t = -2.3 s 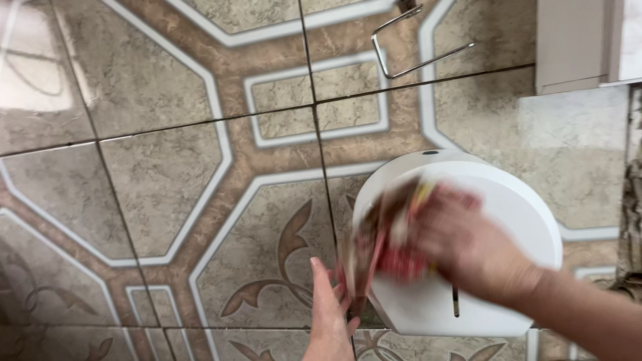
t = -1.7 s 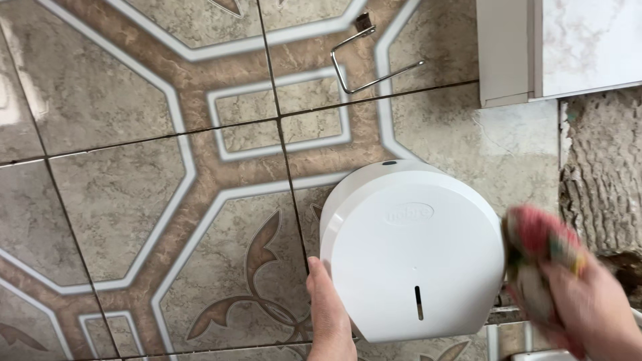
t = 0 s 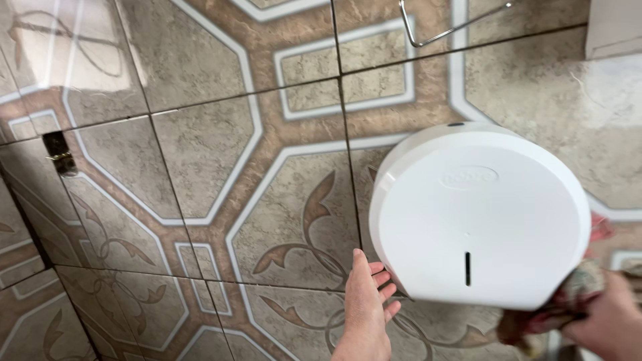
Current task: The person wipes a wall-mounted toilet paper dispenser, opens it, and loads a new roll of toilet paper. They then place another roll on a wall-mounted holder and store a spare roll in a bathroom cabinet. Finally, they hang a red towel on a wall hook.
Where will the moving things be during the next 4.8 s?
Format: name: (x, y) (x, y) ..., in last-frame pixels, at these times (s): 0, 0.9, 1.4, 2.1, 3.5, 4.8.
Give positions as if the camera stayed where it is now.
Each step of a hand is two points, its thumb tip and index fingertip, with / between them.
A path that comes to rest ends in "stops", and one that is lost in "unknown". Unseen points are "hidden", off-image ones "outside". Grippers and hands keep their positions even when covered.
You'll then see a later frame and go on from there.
pink patterned cleaning cloth: (562, 299) (339, 199) outside outside hidden hidden
white toilet paper dispenser cover: (480, 216) (480, 216) (480, 216) (480, 216) (460, 213) (456, 209)
left hand: (356, 253)/(381, 268) (275, 324)/(305, 334) outside outside (362, 165)/(396, 176) (357, 176)/(381, 185)
right hand: (590, 248)/(597, 253) (347, 232)/(359, 221) outside outside (541, 144)/(512, 173) (540, 150)/(508, 179)

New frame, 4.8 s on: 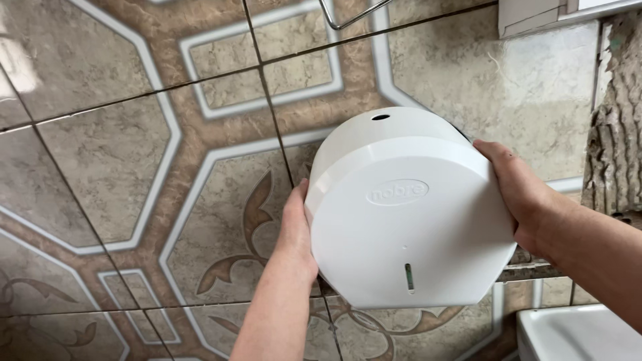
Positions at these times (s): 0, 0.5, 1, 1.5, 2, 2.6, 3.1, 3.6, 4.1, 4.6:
white toilet paper dispenser cover: (409, 211) (419, 227) (409, 270) outside outside outside outside stops
left hand: (304, 185)/(332, 191) (308, 201)/(332, 206) (301, 253)/(321, 256) outside/(349, 350) outside/(334, 348) outside outside outside outside outside
right hand: (483, 145)/(456, 176) (482, 151)/(468, 151) (410, 204)/(430, 184) outside outside outside outside outside outside outside

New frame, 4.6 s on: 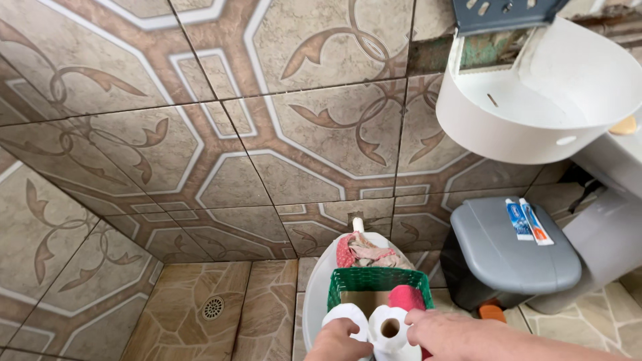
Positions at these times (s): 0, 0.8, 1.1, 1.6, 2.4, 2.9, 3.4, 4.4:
white toilet paper roll: (392, 332) (404, 345) (416, 321) (462, 307) (581, 175) outside outside outside
left hand: (368, 349)/(354, 332) outside (385, 325)/(376, 309) (438, 249)/(432, 244) (521, 144)/(577, 177) outside outside outside
right hand: outside/(425, 351) outside outside outside outside outside outside outside

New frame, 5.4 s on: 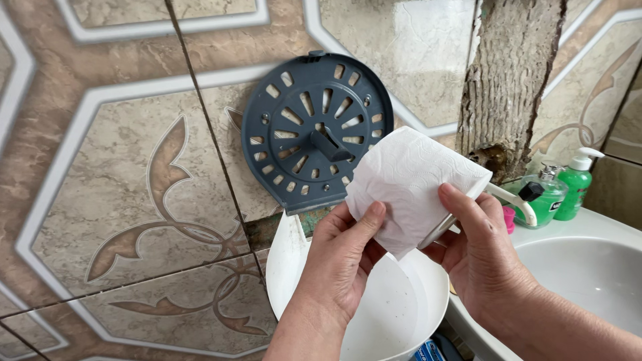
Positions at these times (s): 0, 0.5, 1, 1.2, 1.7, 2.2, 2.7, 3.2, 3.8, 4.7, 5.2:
white toilet paper roll: (417, 191) (410, 202) (355, 201) (335, 208) (363, 181) (366, 169) (341, 164) (331, 157) (330, 152) stops
left hand: (378, 199)/(387, 195) (346, 197)/(355, 202) (300, 196)/(335, 183) (296, 199)/(298, 158) (346, 163)/(335, 144) (351, 148)/(344, 146) (338, 171)/(281, 153) (327, 174)/(295, 149) (330, 168)/(298, 131) (323, 167)/(308, 145) (331, 178)/(309, 158)
right hand: (445, 183)/(435, 179) (445, 193)/(439, 184) (401, 169)/(365, 187) (365, 189)/(342, 184) (401, 189)/(376, 150) (402, 184)/(389, 169) (376, 178)/(368, 173) (399, 166)/(394, 167) (386, 124)/(381, 114) (338, 167)/(337, 131) (343, 179)/(362, 104)

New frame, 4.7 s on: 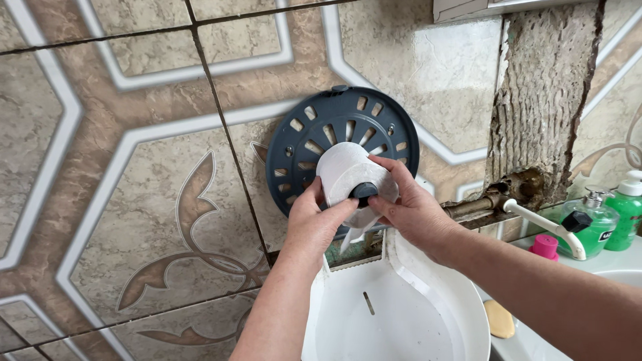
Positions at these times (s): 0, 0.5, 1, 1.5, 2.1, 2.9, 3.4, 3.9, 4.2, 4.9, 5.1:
white toilet paper dispenser cover: (396, 306) (396, 306) (396, 306) (388, 320) (413, 327) (377, 221) (364, 189) (360, 177) (363, 177) (366, 188) (366, 188)
left hand: (356, 200)/(339, 176) (364, 212)/(340, 189) (382, 254)/(354, 222) outside (410, 331)/(401, 322) (366, 261)/(306, 202) (337, 198)/(280, 164) (323, 170)/(275, 144) (320, 194)/(267, 171) (344, 246)/(352, 237) (347, 216)/(359, 208)
right hand: (371, 200)/(368, 162) (377, 211)/(394, 135) (398, 225)/(394, 140) (417, 348)/(418, 337) outside (426, 252)/(434, 204) (414, 215)/(404, 171) (404, 184)/(387, 144) (406, 189)/(391, 146) (447, 204)/(444, 220) (440, 210)/(436, 227)

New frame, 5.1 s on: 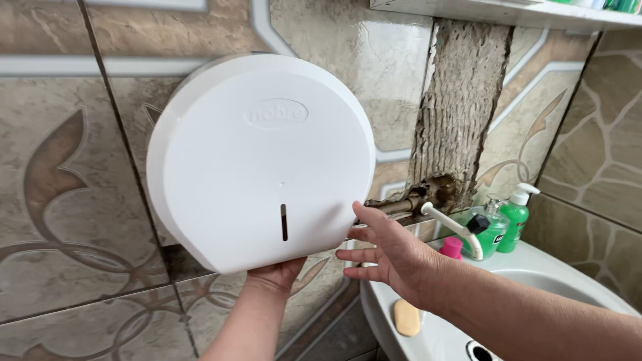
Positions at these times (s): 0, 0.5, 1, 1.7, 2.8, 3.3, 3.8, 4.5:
left hand: (262, 207)/(277, 199) (271, 194)/(285, 193) (272, 253)/(289, 253) (299, 295)/(292, 288) (291, 283)/(293, 291) (310, 357)/outside outside (211, 127)/(230, 116)
right hand: (356, 202)/(353, 222) (358, 196)/(346, 219) (329, 272)/(330, 268) (315, 331)/(318, 255) (332, 324)/(331, 264) outside/(348, 344) outside (298, 148)/(299, 141)

